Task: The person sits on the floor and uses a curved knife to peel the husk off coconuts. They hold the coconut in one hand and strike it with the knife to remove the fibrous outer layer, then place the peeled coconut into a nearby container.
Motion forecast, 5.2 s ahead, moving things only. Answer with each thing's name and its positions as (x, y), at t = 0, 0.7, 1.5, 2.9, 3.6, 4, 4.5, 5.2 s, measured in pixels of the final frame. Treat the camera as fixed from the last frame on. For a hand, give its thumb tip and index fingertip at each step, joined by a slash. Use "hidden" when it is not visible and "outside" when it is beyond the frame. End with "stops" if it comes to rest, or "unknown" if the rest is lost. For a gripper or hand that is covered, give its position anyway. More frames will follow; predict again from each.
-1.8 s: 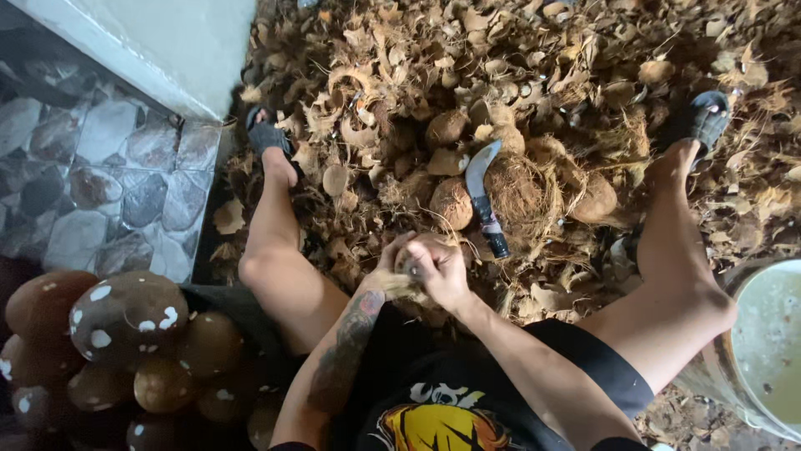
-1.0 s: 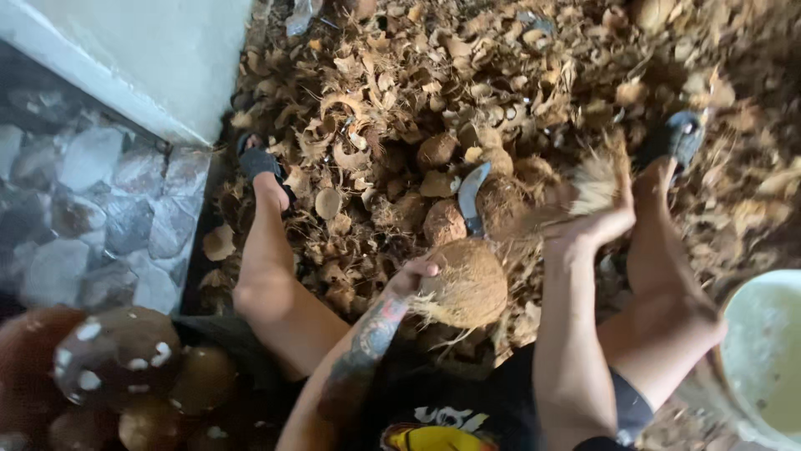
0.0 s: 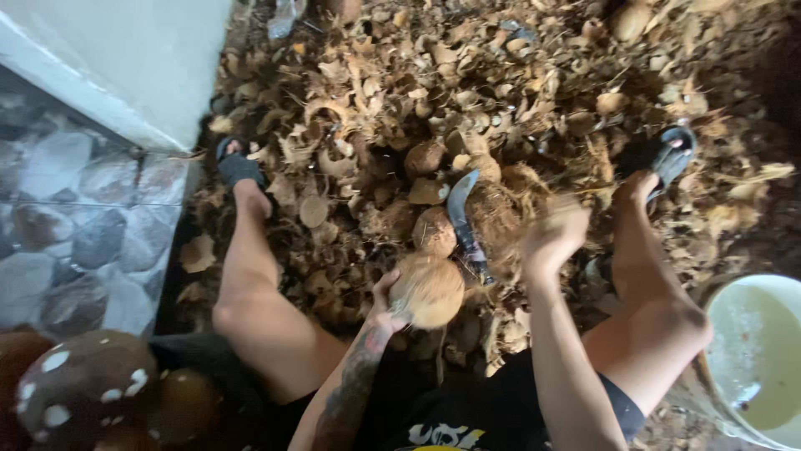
coconut being peeled: (428, 291) (415, 296) (386, 283) (388, 267) (393, 268) (397, 263) (393, 273) (390, 272)
curved knife with black handle: (462, 225) (462, 225) (462, 225) (481, 338) (497, 340) (462, 315) (471, 312) (473, 311)
left hand: (400, 274)/(426, 272) (399, 274)/(412, 276) (352, 255)/(376, 259) (363, 256)/(384, 252) (365, 256)/(386, 251) (364, 260)/(393, 259) (363, 253)/(386, 253) (354, 267)/(378, 259)
right hand: (576, 209)/(569, 211) (537, 218)/(543, 200) (456, 266)/(475, 245) (461, 400)/(457, 410) (469, 408)/(464, 400) (463, 369)/(471, 381) (461, 353)/(468, 377) (464, 354)/(465, 366)

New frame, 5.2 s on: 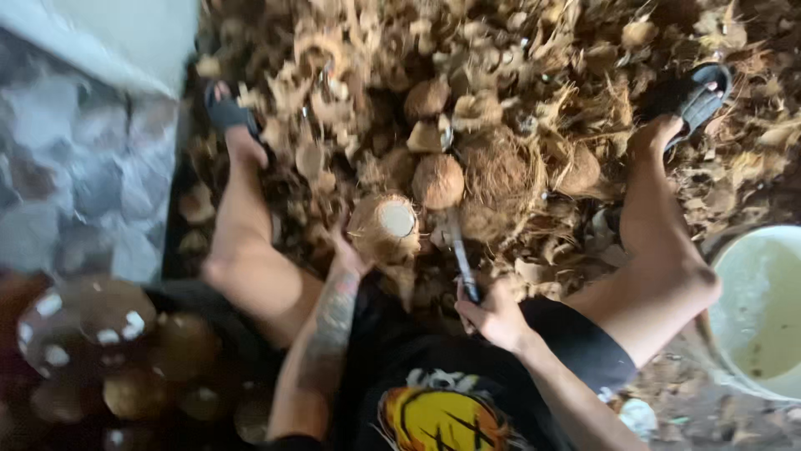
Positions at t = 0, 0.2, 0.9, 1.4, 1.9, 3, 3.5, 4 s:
curved knife with black handle: (463, 266) (585, 386) (528, 338) (440, 293) (428, 267) (550, 367) (624, 353) (504, 270)
left hand: (347, 223)/(372, 215) (359, 222)/(383, 216) (352, 221)/(372, 211) (358, 221)/(383, 211) (356, 213)/(377, 213) (358, 223)/(377, 214) (355, 226)/(371, 217) (340, 218)/(356, 210)
right hand: (455, 308)/(456, 320) (474, 326)/(467, 327) (459, 333)/(449, 317) (442, 344)/(450, 350) (446, 318)/(453, 327) (479, 356)/(467, 326) (488, 320)/(482, 325) (467, 308)/(470, 322)

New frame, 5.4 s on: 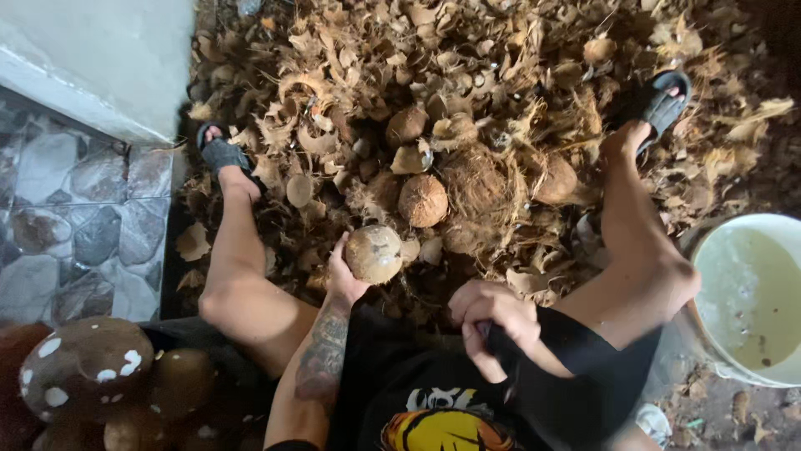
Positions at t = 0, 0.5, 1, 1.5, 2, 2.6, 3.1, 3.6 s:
coconut being peeled: (374, 253) (368, 244) (371, 238) (369, 246) (375, 245) (362, 237) (373, 241) (372, 238)
curved knife with black handle: (588, 395) (408, 278) (532, 356) (609, 350) (474, 277) (459, 277) (448, 266) (415, 272)
left hand: (348, 235)/(363, 237) (333, 227)/(358, 226) (345, 229)/(363, 225) (343, 232)/(361, 228) (346, 231)/(368, 228) (315, 225)/(334, 243) (336, 230)/(355, 230) (342, 232)/(368, 223)
right hand: (449, 326)/(453, 330) (431, 325)/(442, 327) (468, 341)/(447, 294) (462, 336)/(465, 341) (444, 335)/(452, 343) (453, 323)/(454, 323) (454, 311)/(459, 324) (436, 320)/(433, 317)

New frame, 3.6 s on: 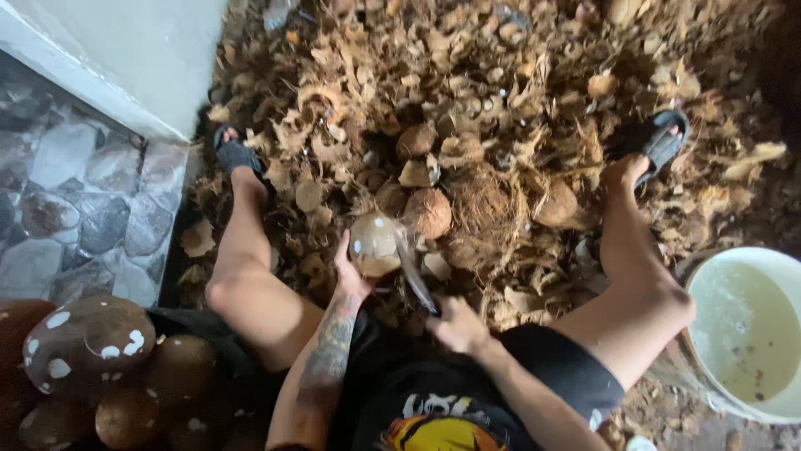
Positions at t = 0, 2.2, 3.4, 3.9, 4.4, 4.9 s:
curved knife with black handle: (417, 278) (420, 277) (428, 278) (548, 377) (434, 271) (454, 294)
left hand: (348, 236)/(374, 230) (359, 242)/(366, 229) (363, 231)/(372, 234) (365, 243)/(368, 228) (347, 237)/(376, 227) (352, 229)/(366, 229)
right hand: (435, 326)/(432, 323) (432, 327)/(437, 334) (441, 328)/(447, 328) (455, 320)/(453, 317) (423, 315)/(428, 319) (450, 307)/(444, 298)

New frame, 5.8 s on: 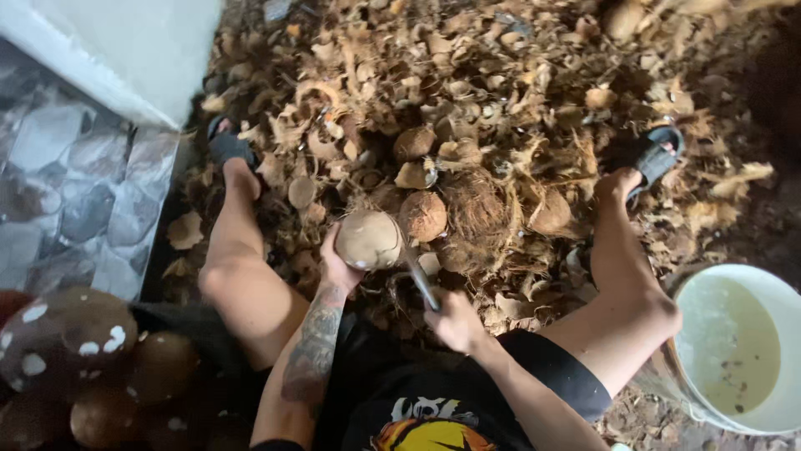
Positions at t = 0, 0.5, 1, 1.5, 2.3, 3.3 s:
coconut being peeled: (370, 239) (371, 241) (378, 245) (359, 220) (370, 229) (380, 229)
curved knife with black handle: (421, 278) (436, 276) (432, 277) (539, 363) (424, 268) (442, 258)
left hand: (347, 226)/(360, 225) (337, 233)/(359, 223) (353, 220)/(367, 221) (329, 205)/(362, 204) (334, 210)/(371, 208) (348, 220)/(380, 218)
right hand: (427, 318)/(434, 325) (412, 338)/(420, 342) (440, 310)/(439, 312) (456, 307)/(451, 302) (427, 302)/(431, 305) (442, 298)/(448, 306)

